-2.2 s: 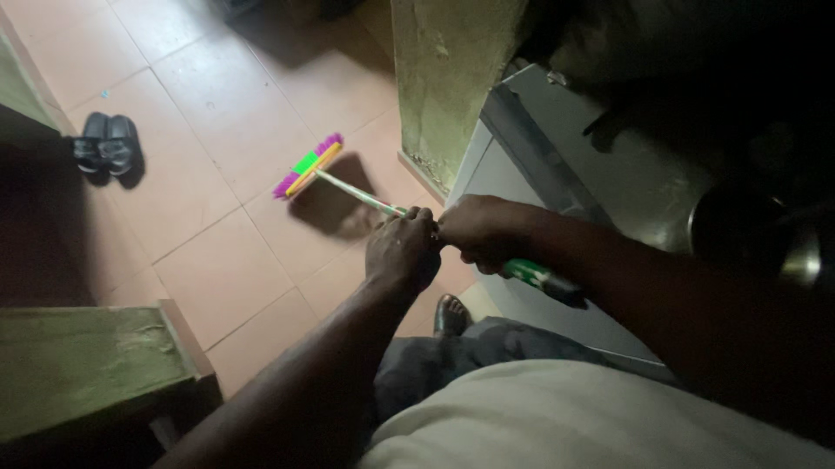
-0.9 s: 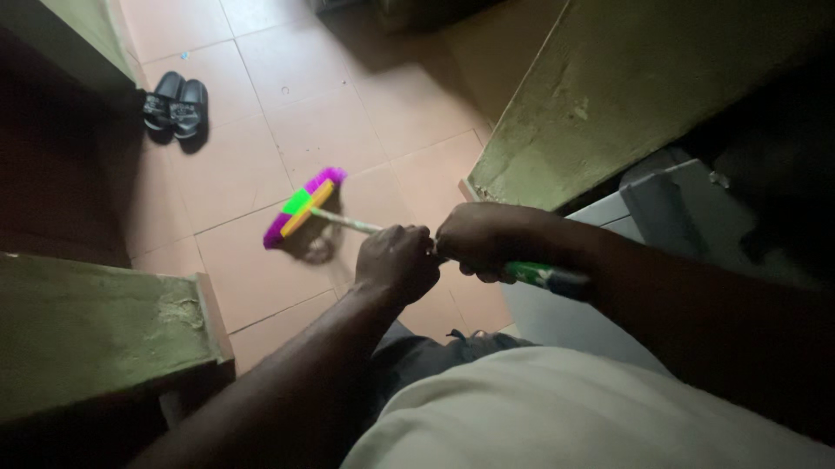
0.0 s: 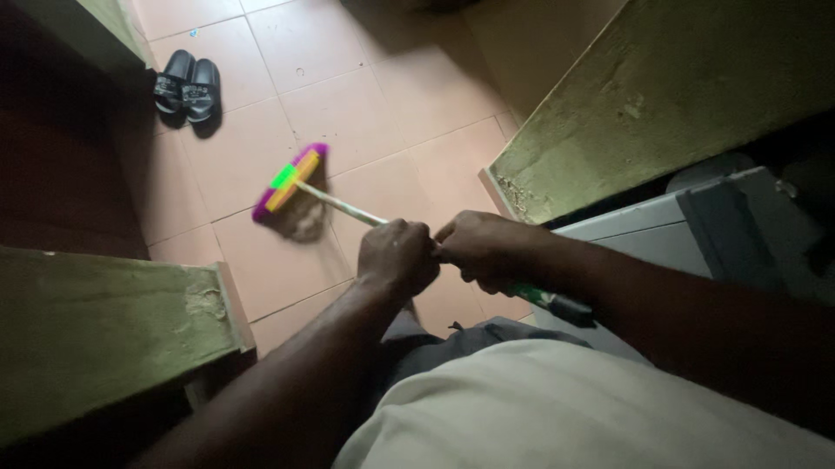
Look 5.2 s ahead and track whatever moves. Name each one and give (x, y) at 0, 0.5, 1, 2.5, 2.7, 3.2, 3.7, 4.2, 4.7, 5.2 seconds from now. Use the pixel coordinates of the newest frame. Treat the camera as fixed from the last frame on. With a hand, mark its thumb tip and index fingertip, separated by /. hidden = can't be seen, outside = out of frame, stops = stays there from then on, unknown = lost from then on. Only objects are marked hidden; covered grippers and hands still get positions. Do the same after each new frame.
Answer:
broom with purple and green bristles and green patterned handle: (373, 220) (361, 208) (407, 187) (595, 155) (624, 136) (602, 169) (607, 158) (584, 115) (515, 33) outside
left hand: (433, 250)/(421, 256) (419, 234)/(405, 238) (465, 227)/(449, 228) (638, 210)/(625, 202) (663, 197)/(660, 180) (640, 227)/(626, 201) (624, 223)/(620, 183) (605, 171)/(601, 147) (548, 91)/(542, 80) (521, 61)/(528, 56)
right hand: (438, 255)/(442, 256) (417, 240)/(423, 247) (465, 223)/(468, 240) (659, 200)/(643, 207) (716, 188)/(700, 210) (677, 217)/(660, 216) (661, 204)/(640, 207) (642, 150)/(635, 165) (570, 65)/(557, 80) (550, 13)/(546, 32)

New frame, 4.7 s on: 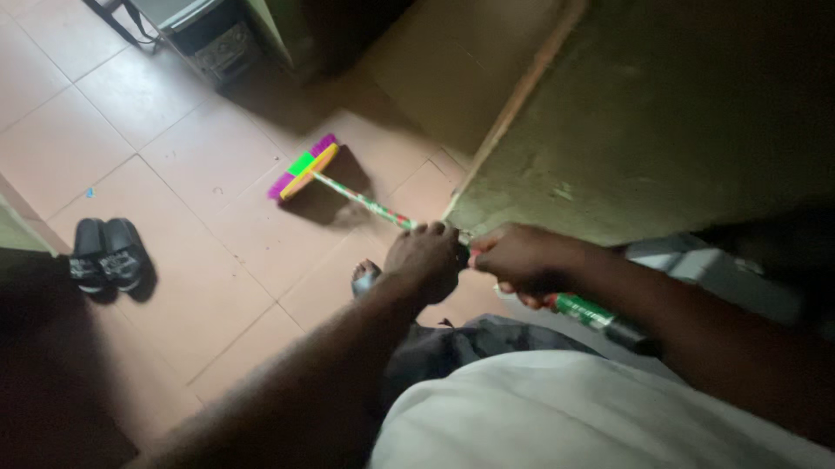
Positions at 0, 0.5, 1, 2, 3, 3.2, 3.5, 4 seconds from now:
broom with purple and green bristles and green patterned handle: (404, 223) (378, 177) (291, 118) outside outside outside outside outside
left hand: (463, 265)/(453, 248) (423, 228)/(429, 215) (298, 107)/(287, 83) outside outside outside outside outside
right hand: (475, 266)/(468, 269) (433, 213)/(437, 229) (272, 93)/(279, 120) outside/(326, 13) outside outside outside/(234, 2) (276, 13)/(273, 24)

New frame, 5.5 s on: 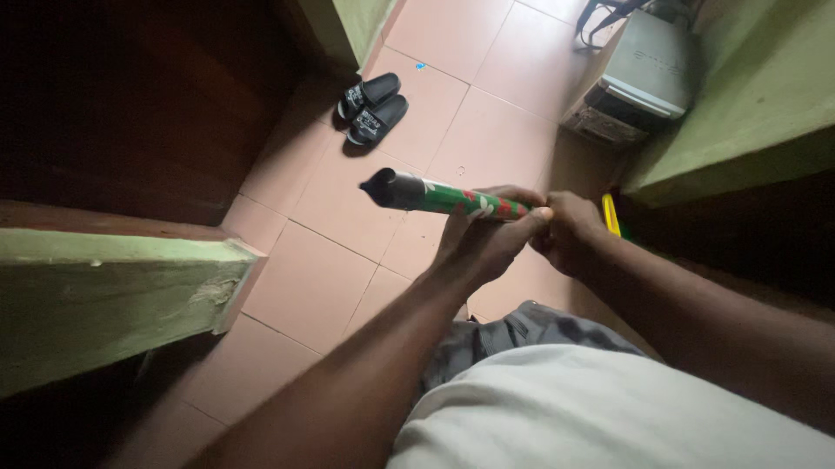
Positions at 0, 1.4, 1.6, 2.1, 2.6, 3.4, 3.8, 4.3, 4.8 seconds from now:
broom with purple and green bristles and green patterned handle: (519, 211) (449, 95) (481, 134) (485, 61) (671, 291) (791, 329) outside outside outside
left hand: (546, 214)/(542, 207) (479, 116)/(485, 114) (499, 150)/(507, 144) (505, 83)/(513, 85) (700, 308)/(710, 305) outside outside outside outside
right hand: (543, 203)/(532, 204) (478, 126)/(470, 116) (501, 161)/(493, 155) (503, 93)/(495, 92) (675, 307)/(652, 306) (751, 344)/(746, 338) (781, 374)/(774, 374) (792, 402)/(779, 399) (743, 384)/(744, 375)

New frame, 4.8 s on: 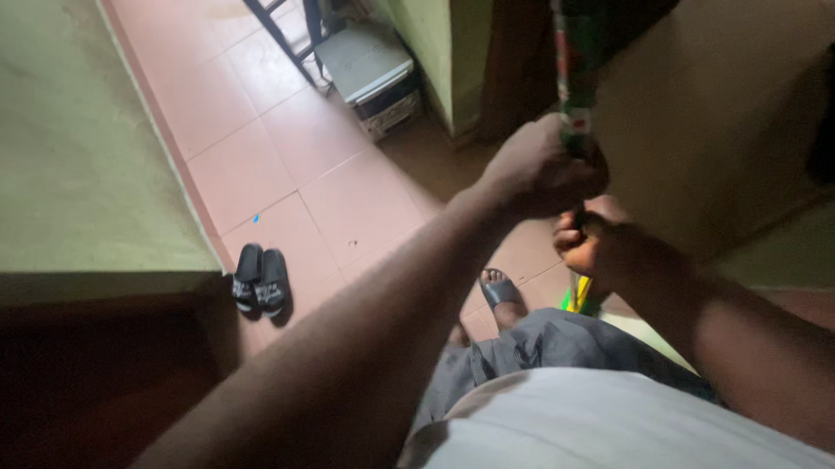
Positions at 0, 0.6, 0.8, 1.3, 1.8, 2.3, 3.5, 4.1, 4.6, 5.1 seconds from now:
broom with purple and green bristles and green patterned handle: (577, 143) (617, 112) (653, 135) (707, 163) (623, 239) (546, 225) (383, 238) (368, 277) (274, 236) (211, 243)
left hand: (604, 173)/(594, 173) (651, 140)/(646, 114) (706, 151)/(673, 156) (769, 178)/(734, 147) (649, 257)/(631, 242) (585, 248)/(576, 248) (388, 274)/(381, 276) (362, 311)/(363, 314) (271, 271)/(272, 264) (219, 264)/(223, 268)
right hand: (581, 206)/(575, 200) (603, 180)/(599, 179) (603, 169)/(599, 170) (665, 186)/(658, 189) (606, 223)/(600, 228) (561, 223)/(555, 231) (429, 262)/(429, 266) (417, 265)/(409, 284) (362, 241)/(353, 251) (270, 254)/(262, 257)

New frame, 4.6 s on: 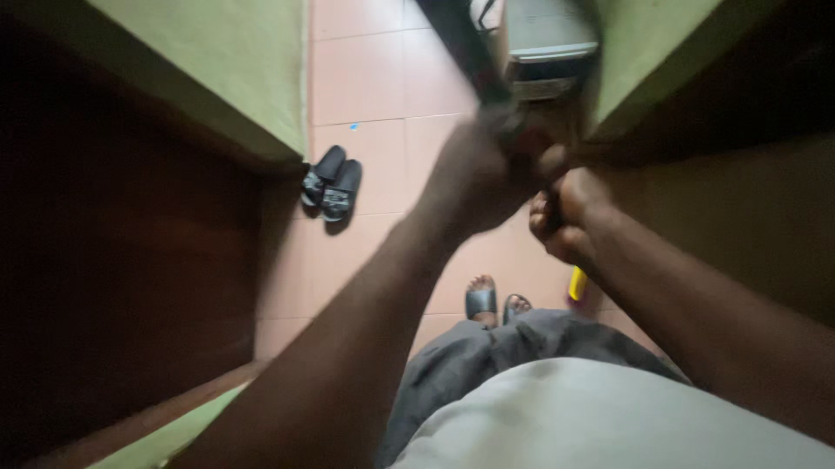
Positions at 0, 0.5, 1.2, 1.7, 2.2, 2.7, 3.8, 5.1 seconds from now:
broom with purple and green bristles and green patterned handle: (511, 133) (437, 111) (614, 105) (565, 65) (583, 61) (571, 80) (516, 46) (534, 35)
left hand: (555, 159)/(546, 154) (469, 130)/(463, 138) (663, 89)/(661, 89) (636, 21)/(626, 30) (670, 12)/(654, 23) (640, 41)/(622, 53) (572, 2)/(562, 15) (580, 30)/(568, 15)
right hand: (555, 184)/(549, 189) (460, 152)/(452, 152) (635, 143)/(618, 134) (586, 89)/(585, 101) (602, 91)/(582, 90) (579, 104)/(556, 108) (514, 68)/(508, 79) (528, 69)/(528, 80)

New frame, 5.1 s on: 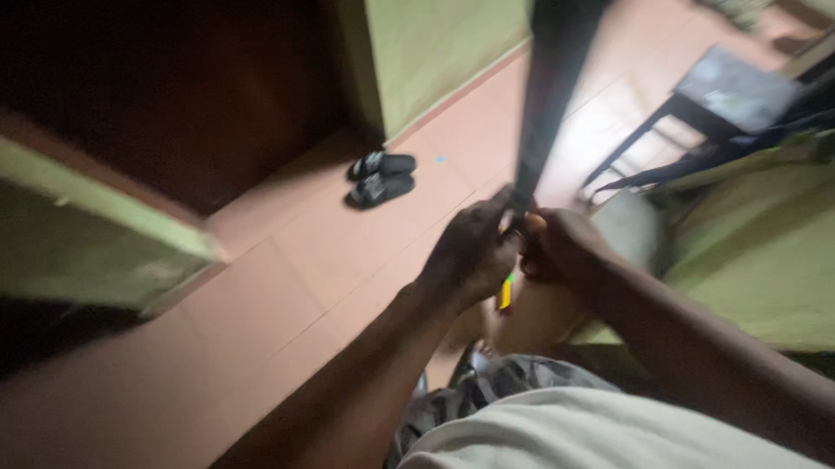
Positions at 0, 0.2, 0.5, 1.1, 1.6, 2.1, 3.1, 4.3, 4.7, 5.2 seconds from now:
broom with purple and green bristles and green patterned handle: (523, 198) (525, 185) (486, 231) (399, 316) (477, 245) (459, 229) (559, 162) (498, 282) (500, 271) (527, 290)
left hand: (529, 219)/(534, 203) (525, 221)/(521, 192) (489, 262)/(483, 242) (399, 327)/(383, 329) (470, 253)/(461, 253) (447, 239)/(431, 230) (546, 188)/(534, 182) (490, 303)/(468, 307) (497, 284)/(482, 285) (518, 303)/(504, 308)
right hand: (514, 220)/(509, 227) (568, 207)/(553, 172) (453, 212)/(450, 205) (402, 315)/(399, 311) (490, 234)/(492, 216) (479, 216)/(473, 222) (601, 121)/(595, 125) (520, 243)/(511, 251) (531, 242)/(517, 249) (567, 286)/(552, 273)

